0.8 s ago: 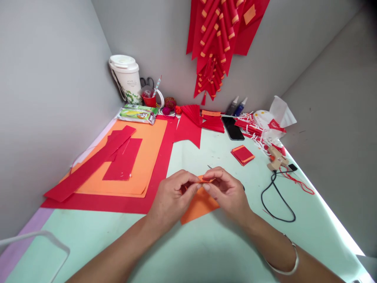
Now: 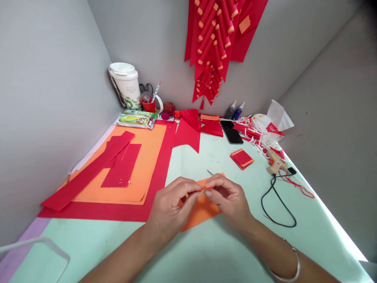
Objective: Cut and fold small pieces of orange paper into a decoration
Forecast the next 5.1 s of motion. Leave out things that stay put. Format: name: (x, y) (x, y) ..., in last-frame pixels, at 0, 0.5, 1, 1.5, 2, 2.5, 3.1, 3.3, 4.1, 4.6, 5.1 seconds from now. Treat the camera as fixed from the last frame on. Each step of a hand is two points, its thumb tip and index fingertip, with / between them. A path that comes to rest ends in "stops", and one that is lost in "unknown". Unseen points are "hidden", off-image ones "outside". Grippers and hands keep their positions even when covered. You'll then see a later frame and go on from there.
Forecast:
small folded orange paper piece: (203, 189) (199, 192) (189, 177) (189, 176) (185, 174) (187, 176) (189, 177) stops
black-handled scissors: (213, 175) (213, 175) (226, 187) (225, 186) (217, 194) (210, 195) stops
left hand: (197, 195)/(203, 192) (199, 188)/(197, 191) (189, 178)/(187, 183) (189, 177)/(188, 181) (185, 175)/(185, 177) (187, 177)/(187, 180) (188, 177)/(188, 179) stops
right hand: (207, 192)/(206, 189) (203, 193)/(202, 189) (236, 196)/(228, 189) (237, 196)/(226, 186) (227, 208)/(214, 191) (220, 208)/(207, 192) stops

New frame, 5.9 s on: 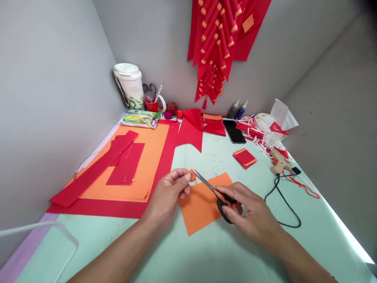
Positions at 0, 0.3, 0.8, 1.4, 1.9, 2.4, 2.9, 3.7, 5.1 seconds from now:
small folded orange paper piece: (192, 175) (193, 176) (193, 177) (194, 177) (194, 176) (194, 177) (192, 176) (196, 179) (201, 181)
black-handled scissors: (216, 193) (215, 192) (215, 192) (216, 192) (216, 192) (217, 189) (214, 193) (215, 192) (215, 174)
left hand: (193, 175)/(193, 176) (194, 175)/(193, 177) (194, 176)/(193, 178) (193, 176)/(194, 178) (193, 176)/(193, 178) (194, 176)/(193, 179) (193, 175)/(193, 177) (195, 179)/(194, 181) (200, 184)/(199, 187)
right hand: (227, 207)/(216, 190) (226, 206)/(215, 190) (226, 206)/(215, 190) (226, 206)/(215, 191) (226, 206)/(215, 192) (227, 204)/(216, 188) (226, 208)/(214, 191) (225, 205)/(214, 191) (206, 183)/(205, 183)

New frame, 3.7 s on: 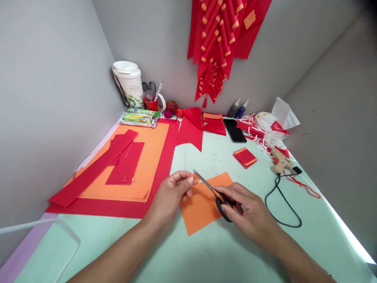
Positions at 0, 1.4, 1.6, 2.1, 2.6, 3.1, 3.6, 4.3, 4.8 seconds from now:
small folded orange paper piece: (196, 178) (200, 181) (204, 182) (208, 191) (205, 186) (204, 187) (204, 189) (205, 190) (205, 187)
black-handled scissors: (215, 192) (215, 174) stops
left hand: (195, 179)/(194, 181) (200, 183)/(199, 186) (204, 187)/(203, 189) (208, 188)/(208, 198) (205, 184)/(203, 190) (202, 181)/(204, 190) (203, 186)/(203, 190) (207, 194)/(206, 192) (201, 191)/(202, 188)
right hand: (225, 205)/(214, 190) (206, 182)/(205, 183) (210, 182)/(208, 183) (212, 188)/(210, 189) (205, 196)/(204, 179) (207, 195)/(198, 183) (205, 198)/(198, 181) (211, 189)/(205, 181) (215, 187)/(208, 179)

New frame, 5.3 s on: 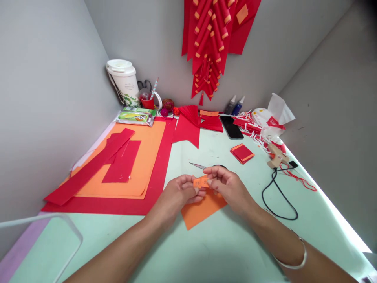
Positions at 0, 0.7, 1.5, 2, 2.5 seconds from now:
right hand: (211, 183)/(204, 174) (207, 182)/(203, 176) (210, 180)/(206, 174) (206, 181)/(203, 177) (203, 184)/(201, 177)

